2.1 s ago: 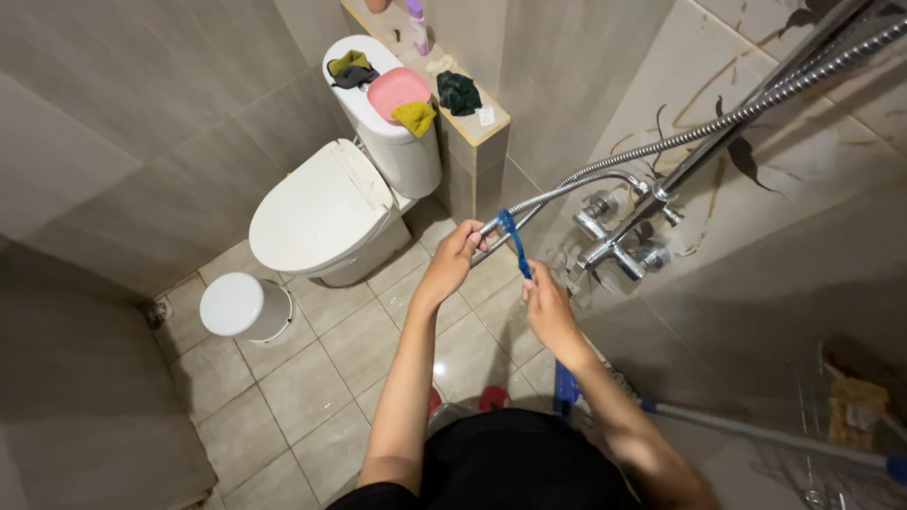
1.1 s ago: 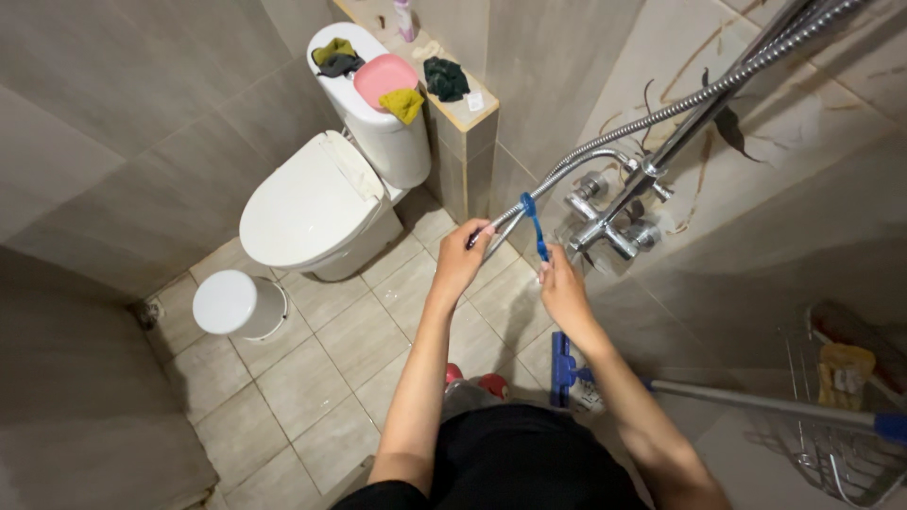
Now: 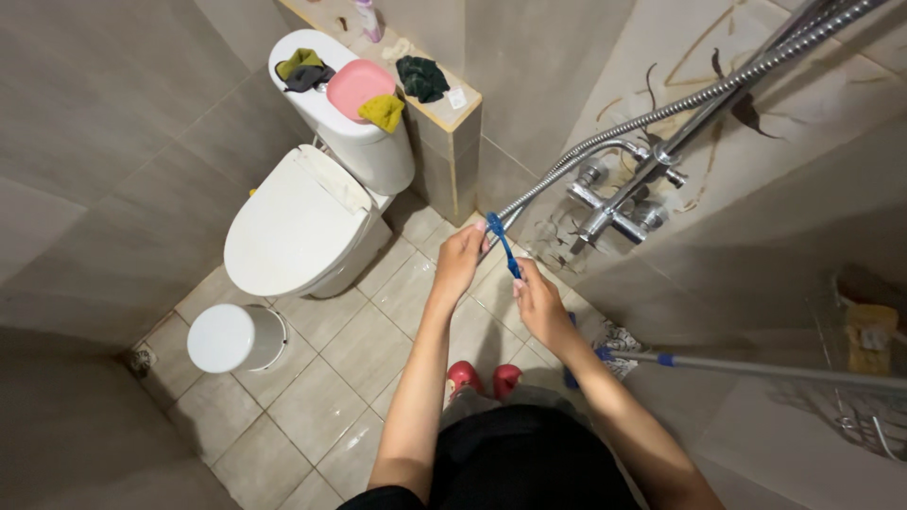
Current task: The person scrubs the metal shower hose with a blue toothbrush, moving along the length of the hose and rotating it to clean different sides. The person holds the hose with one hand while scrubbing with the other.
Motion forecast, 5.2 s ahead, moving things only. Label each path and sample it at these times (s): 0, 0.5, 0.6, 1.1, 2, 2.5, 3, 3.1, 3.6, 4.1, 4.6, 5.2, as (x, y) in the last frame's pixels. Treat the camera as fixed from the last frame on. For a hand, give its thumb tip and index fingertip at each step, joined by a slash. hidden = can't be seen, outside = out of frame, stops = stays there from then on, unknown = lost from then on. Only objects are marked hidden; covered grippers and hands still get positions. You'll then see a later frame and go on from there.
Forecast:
blue toothbrush: (506, 246) (518, 226) (501, 236) (519, 228) (521, 215) (482, 234) (525, 209) (512, 217) (503, 228) (490, 242) (529, 220) (516, 226)
metal shower hose: (602, 137) (595, 137) (597, 136) (591, 142) (590, 145) (586, 145) (584, 143) (585, 143) (591, 138) stops
left hand: (480, 224)/(484, 250) (470, 225)/(474, 256) (469, 226)/(472, 255) (468, 232)/(472, 237) (465, 229)/(460, 226) (459, 224)/(454, 222) (463, 220)/(459, 219) (464, 221)/(460, 218) (470, 231)/(458, 222) (472, 227)/(470, 226) (478, 233)/(456, 224) (477, 233)/(453, 225)
right hand: (519, 282)/(513, 263) (528, 262)/(523, 247) (516, 273)/(509, 259) (533, 264)/(527, 249) (536, 247)/(531, 233) (503, 269)/(496, 253) (537, 242)/(533, 226) (525, 251)/(520, 236) (519, 265)/(513, 251) (508, 277)/(502, 259) (538, 252)/(533, 239) (533, 259)/(528, 245)

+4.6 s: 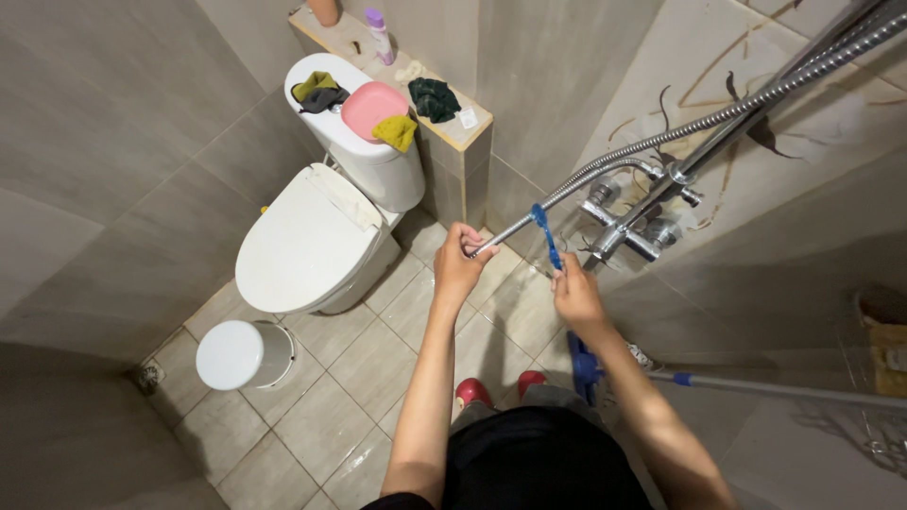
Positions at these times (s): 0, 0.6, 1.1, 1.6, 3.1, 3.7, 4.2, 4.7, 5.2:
blue toothbrush: (548, 237) (534, 242) (507, 257) (528, 239) (556, 217) (520, 236) (520, 242) (551, 218) (547, 223)
metal shower hose: (614, 156) (616, 157) (616, 156) (617, 157) (624, 148) (628, 152) stops
left hand: (497, 249)/(475, 240) (496, 249)/(472, 240) (488, 242)/(471, 239) (482, 244)/(469, 234) (493, 218)/(491, 230) (495, 214)/(492, 231) (506, 217)/(497, 220) (495, 213)/(495, 231) (503, 217)/(497, 239)
right hand: (557, 268)/(552, 255) (551, 275)/(546, 261) (531, 290)/(525, 276) (549, 276)/(544, 255) (564, 259)/(560, 237) (535, 271)/(533, 252) (534, 280)/(531, 259) (556, 255)/(556, 237) (553, 257)/(553, 241)

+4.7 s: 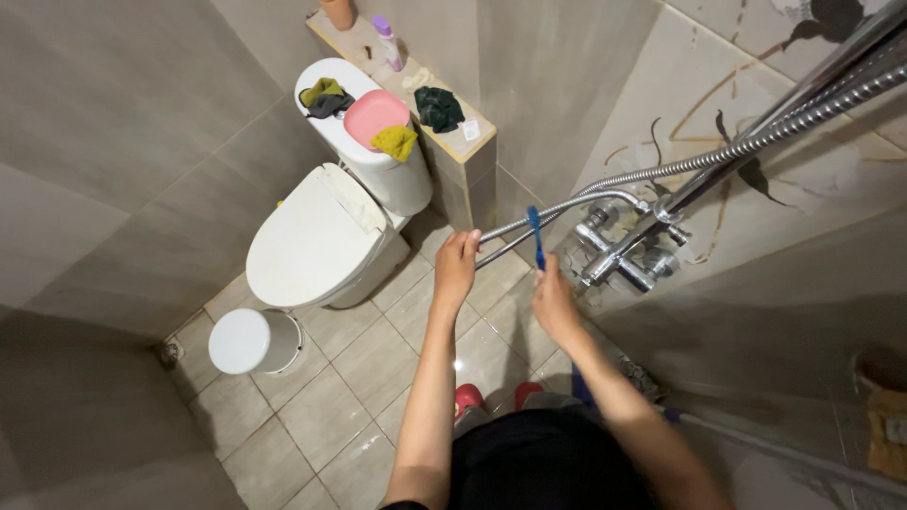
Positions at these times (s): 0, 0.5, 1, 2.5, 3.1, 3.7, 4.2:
blue toothbrush: (537, 238) (534, 243) (512, 251) (543, 240) (572, 231) (582, 224) (572, 230)
left hand: (475, 232)/(477, 249) (485, 236)/(480, 257) (486, 232)/(487, 238) (483, 246)/(475, 241) (493, 250)/(496, 225) (506, 241)/(500, 238) (492, 235)/(498, 248)
right hand: (540, 277)/(541, 258) (538, 278)/(539, 261) (522, 288)/(523, 269) (552, 280)/(552, 260) (580, 275)/(582, 243) (586, 265)/(585, 242) (578, 272)/(579, 246)

